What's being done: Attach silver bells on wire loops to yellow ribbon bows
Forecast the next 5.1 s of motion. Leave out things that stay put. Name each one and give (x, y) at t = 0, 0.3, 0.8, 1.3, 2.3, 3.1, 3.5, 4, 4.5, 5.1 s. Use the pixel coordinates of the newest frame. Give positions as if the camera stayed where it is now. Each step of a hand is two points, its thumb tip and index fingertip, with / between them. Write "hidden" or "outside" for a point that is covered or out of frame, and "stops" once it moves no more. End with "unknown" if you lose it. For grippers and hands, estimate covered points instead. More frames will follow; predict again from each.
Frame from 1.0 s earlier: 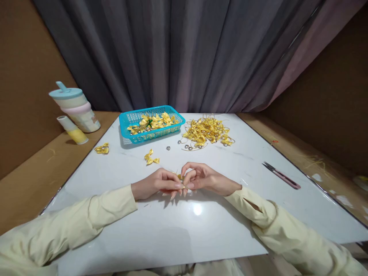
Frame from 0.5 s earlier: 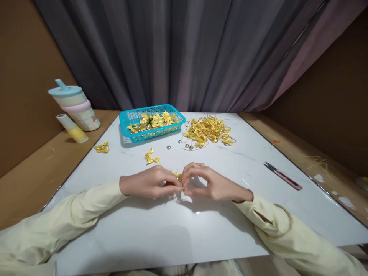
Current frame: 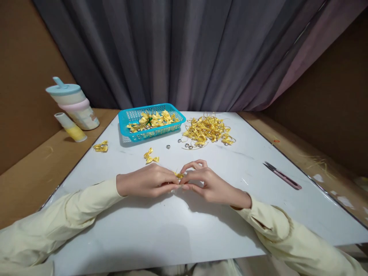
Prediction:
yellow ribbon bow with bell and loop: (179, 177) (180, 174) (179, 175) (177, 171) (178, 166) (178, 172) (178, 173) stops
left hand: (177, 186)/(176, 191) (179, 179)/(177, 184) (176, 173)/(173, 167) (176, 174)/(173, 175) (181, 172)/(175, 167) (179, 176)/(178, 179) (179, 175)/(178, 179) (180, 175)/(179, 181) stops
right hand: (183, 187)/(180, 189) (186, 177)/(180, 181) (187, 172)/(184, 177) (185, 175)/(184, 181) (186, 165)/(184, 171) (192, 174)/(186, 180) (192, 174)/(186, 180) (193, 176)/(187, 180) (187, 176)/(182, 165) (186, 175)/(183, 175)

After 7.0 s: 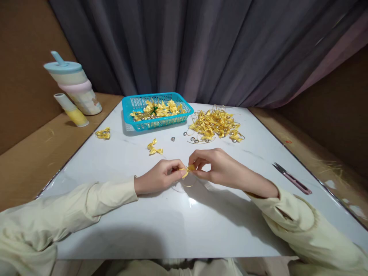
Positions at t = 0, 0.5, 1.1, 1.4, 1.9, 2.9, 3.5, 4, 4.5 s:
left hand: (187, 171)/(183, 178) (187, 176)/(182, 181) stops
right hand: (195, 171)/(192, 169) (194, 174)/(192, 172) (194, 172)/(190, 170) (193, 173)/(191, 167) (197, 173)/(187, 170) (197, 172)/(190, 179) stops

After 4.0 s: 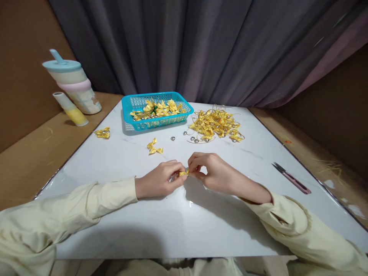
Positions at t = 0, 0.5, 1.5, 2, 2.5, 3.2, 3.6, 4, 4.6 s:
yellow ribbon bow with bell and loop: (185, 173) (185, 172) (184, 174) (191, 177) (190, 176) (188, 170) (184, 163) (185, 162) (188, 165)
sewing needle with thread: hidden hidden hidden hidden (187, 155) (193, 147) (202, 168) (191, 176) (193, 175)
left hand: (185, 176)/(182, 180) (186, 175)/(184, 179) (185, 176)/(184, 181) (187, 181)/(185, 186) (187, 177)/(184, 183) (185, 173)/(182, 178) (183, 165)/(180, 172) (184, 165)/(181, 170) (186, 167)/(182, 173)
right hand: (198, 174)/(191, 179) (198, 174)/(191, 178) (196, 174)/(189, 179) (193, 178)/(184, 182) (186, 153)/(184, 156) (196, 145)/(192, 149) (207, 167)/(204, 171) (196, 176)/(191, 179) (197, 178)/(196, 185)

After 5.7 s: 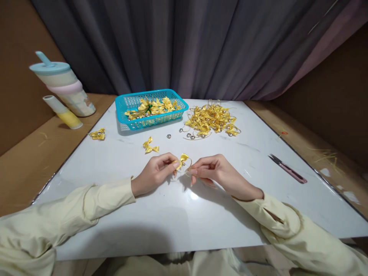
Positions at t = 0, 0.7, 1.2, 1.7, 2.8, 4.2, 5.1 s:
right hand: (190, 172)/(190, 177) (190, 169)/(189, 174) (190, 168)/(190, 176) (198, 169)/(192, 175) (190, 163)/(192, 170) (190, 166)/(193, 173) (192, 163)/(191, 171)

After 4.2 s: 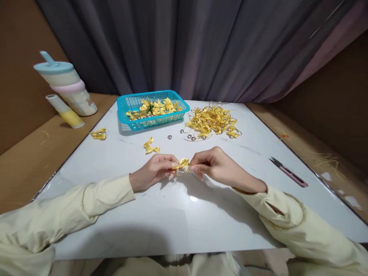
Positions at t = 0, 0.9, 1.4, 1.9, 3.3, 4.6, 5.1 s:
right hand: (191, 167)/(194, 175) (193, 164)/(192, 172) (191, 165)/(192, 173) (199, 168)/(191, 175) (184, 167)/(188, 170) (186, 174)/(182, 178) (200, 176)/(189, 179)

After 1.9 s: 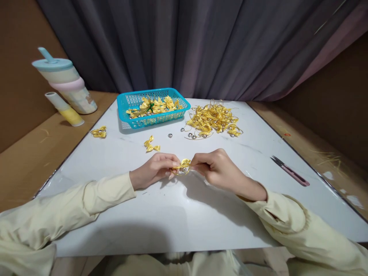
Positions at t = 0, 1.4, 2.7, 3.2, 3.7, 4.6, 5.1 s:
sewing needle with thread: hidden hidden hidden (187, 170) (186, 164) (187, 160) (185, 163)
right hand: (199, 167)/(192, 174) (185, 166)/(189, 168) (186, 173)/(182, 177) (200, 175)/(190, 178) (188, 166)/(189, 168) (192, 164)/(192, 162) (190, 167)/(189, 173)

